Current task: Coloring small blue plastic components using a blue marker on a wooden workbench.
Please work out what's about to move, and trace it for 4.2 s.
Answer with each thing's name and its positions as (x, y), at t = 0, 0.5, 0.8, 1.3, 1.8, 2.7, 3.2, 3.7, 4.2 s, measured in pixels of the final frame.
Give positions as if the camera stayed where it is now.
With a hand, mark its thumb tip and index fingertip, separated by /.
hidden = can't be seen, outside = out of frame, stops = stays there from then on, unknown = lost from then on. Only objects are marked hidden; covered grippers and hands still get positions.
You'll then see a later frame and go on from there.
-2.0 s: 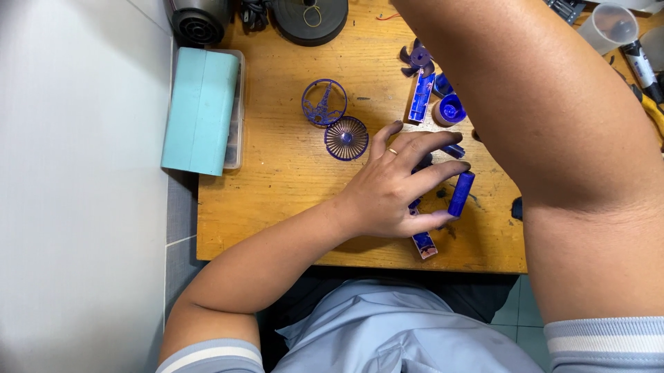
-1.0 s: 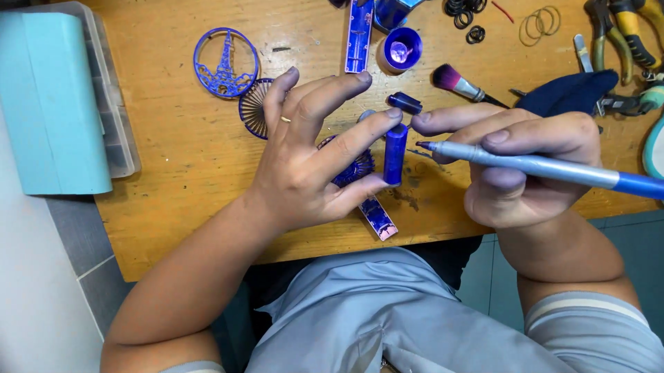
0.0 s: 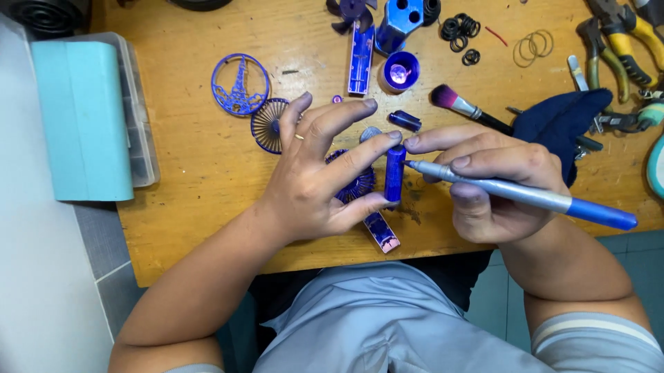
silver and blue marker: (521, 194) (518, 193) (515, 190) (511, 190) (501, 189) (495, 187) (460, 167) (454, 168) (460, 173)
left hand: (391, 197)/(393, 140) (390, 198)/(391, 138) (389, 199)/(390, 141) (389, 195)/(388, 141) (387, 196)/(386, 141) (385, 196)/(382, 148) (389, 191)/(377, 132) (392, 202)/(376, 139) (391, 200)/(380, 137)
right hand: (460, 187)/(456, 166) (458, 186)/(454, 170) (457, 186)/(453, 167) (455, 186)/(451, 166) (447, 183)/(446, 168) (443, 183)/(442, 170) (417, 190)/(429, 166) (401, 211)/(417, 171) (403, 210)/(424, 175)

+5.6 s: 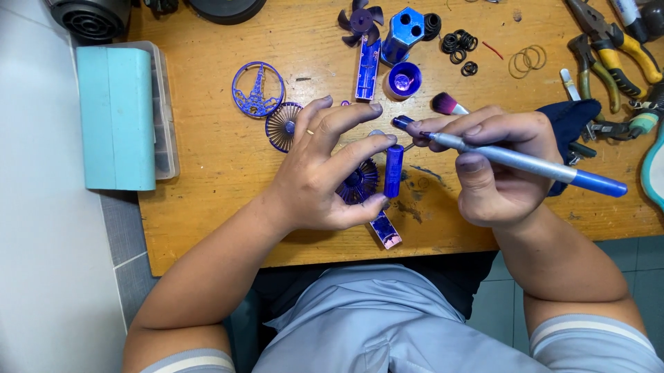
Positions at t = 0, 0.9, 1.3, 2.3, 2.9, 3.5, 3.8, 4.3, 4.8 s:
silver and blue marker: (522, 163) (507, 182) (504, 177) (504, 180) (503, 184) (494, 185) (500, 183) (506, 179) (506, 184)
right hand: (466, 152)/(473, 137) (445, 176)/(450, 159) (437, 168)/(443, 155) (445, 168)/(450, 158) (446, 169)/(450, 159) (436, 174)/(437, 163) (441, 174)/(442, 164) (446, 170)/(450, 159) (448, 180)/(445, 164)

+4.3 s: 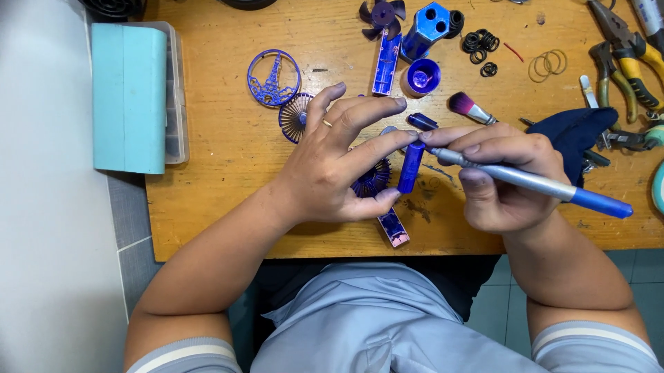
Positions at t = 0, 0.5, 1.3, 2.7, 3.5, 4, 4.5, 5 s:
silver and blue marker: (528, 180) (528, 185) (511, 193) (506, 193) (511, 188) (480, 159) (470, 157) (493, 160)
left hand: (399, 186)/(409, 138) (400, 187)/(407, 140) (397, 182)/(406, 140) (389, 175)/(397, 144) (392, 179)/(396, 144) (397, 182)/(395, 130) (401, 185)/(399, 126) (402, 188)/(407, 131)
right hand: (467, 169)/(470, 158) (468, 178)/(466, 163) (451, 182)/(454, 166) (448, 183)/(452, 167) (446, 181)/(445, 167) (421, 196)/(452, 158) (412, 191)/(437, 160) (429, 204)/(463, 165)

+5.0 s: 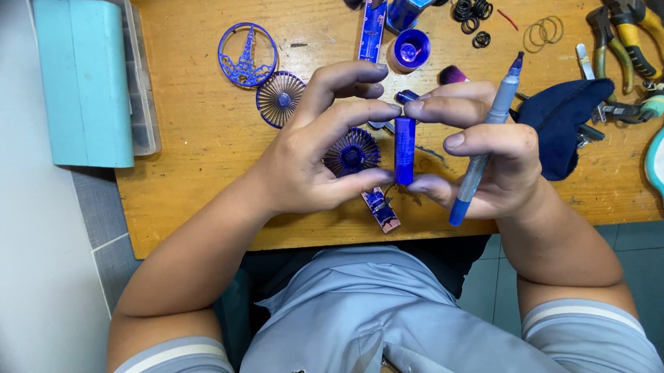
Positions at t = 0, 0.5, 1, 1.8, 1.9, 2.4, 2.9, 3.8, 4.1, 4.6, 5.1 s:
blue cylindrical battery with wired circuit board: (405, 151) (399, 154) (388, 151) (397, 160) (402, 163) (402, 163) (401, 163) (400, 163) (400, 164) (400, 160) (400, 156)
silver and blue marker: (487, 140) (485, 144) (537, 171) (531, 180) (538, 181) (536, 185) (533, 184) (538, 183) (536, 180) (531, 189) (527, 186)
left hand: (390, 174)/(393, 111) (395, 184)/(392, 112) (376, 190)/(400, 118) (388, 198)/(403, 121) (396, 201)/(403, 124) (399, 199)/(401, 125) (391, 186)/(400, 126) (397, 195)/(399, 127) (396, 191)/(400, 129) (391, 176)/(401, 126) (385, 172)/(401, 123)
right hand: (418, 189)/(455, 146) (412, 195)/(457, 147) (496, 164)/(493, 131) (473, 171)/(471, 149) (481, 169)/(476, 147) (474, 171)/(466, 152) (471, 173)/(462, 153) (472, 172)/(463, 154) (477, 169)/(471, 149) (467, 174)/(461, 155) (464, 172)/(463, 150)

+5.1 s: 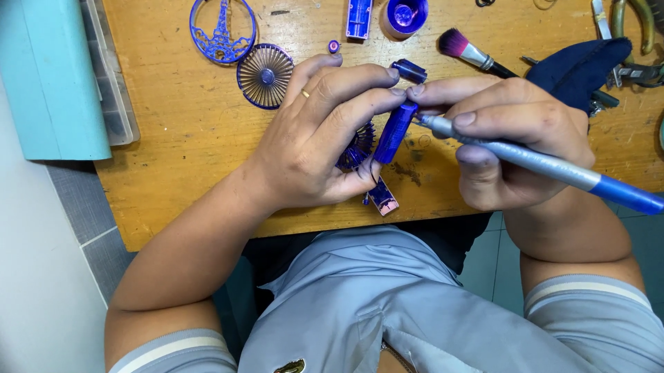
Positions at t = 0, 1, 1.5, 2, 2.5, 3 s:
silver and blue marker: (538, 163) (532, 160) (524, 164) (527, 163) (519, 163) (524, 157)
right hand: (467, 149)/(466, 124) (462, 144)/(459, 120) (455, 149)/(447, 125) (456, 149)/(448, 127) (448, 148)/(444, 125) (453, 144)/(450, 120)

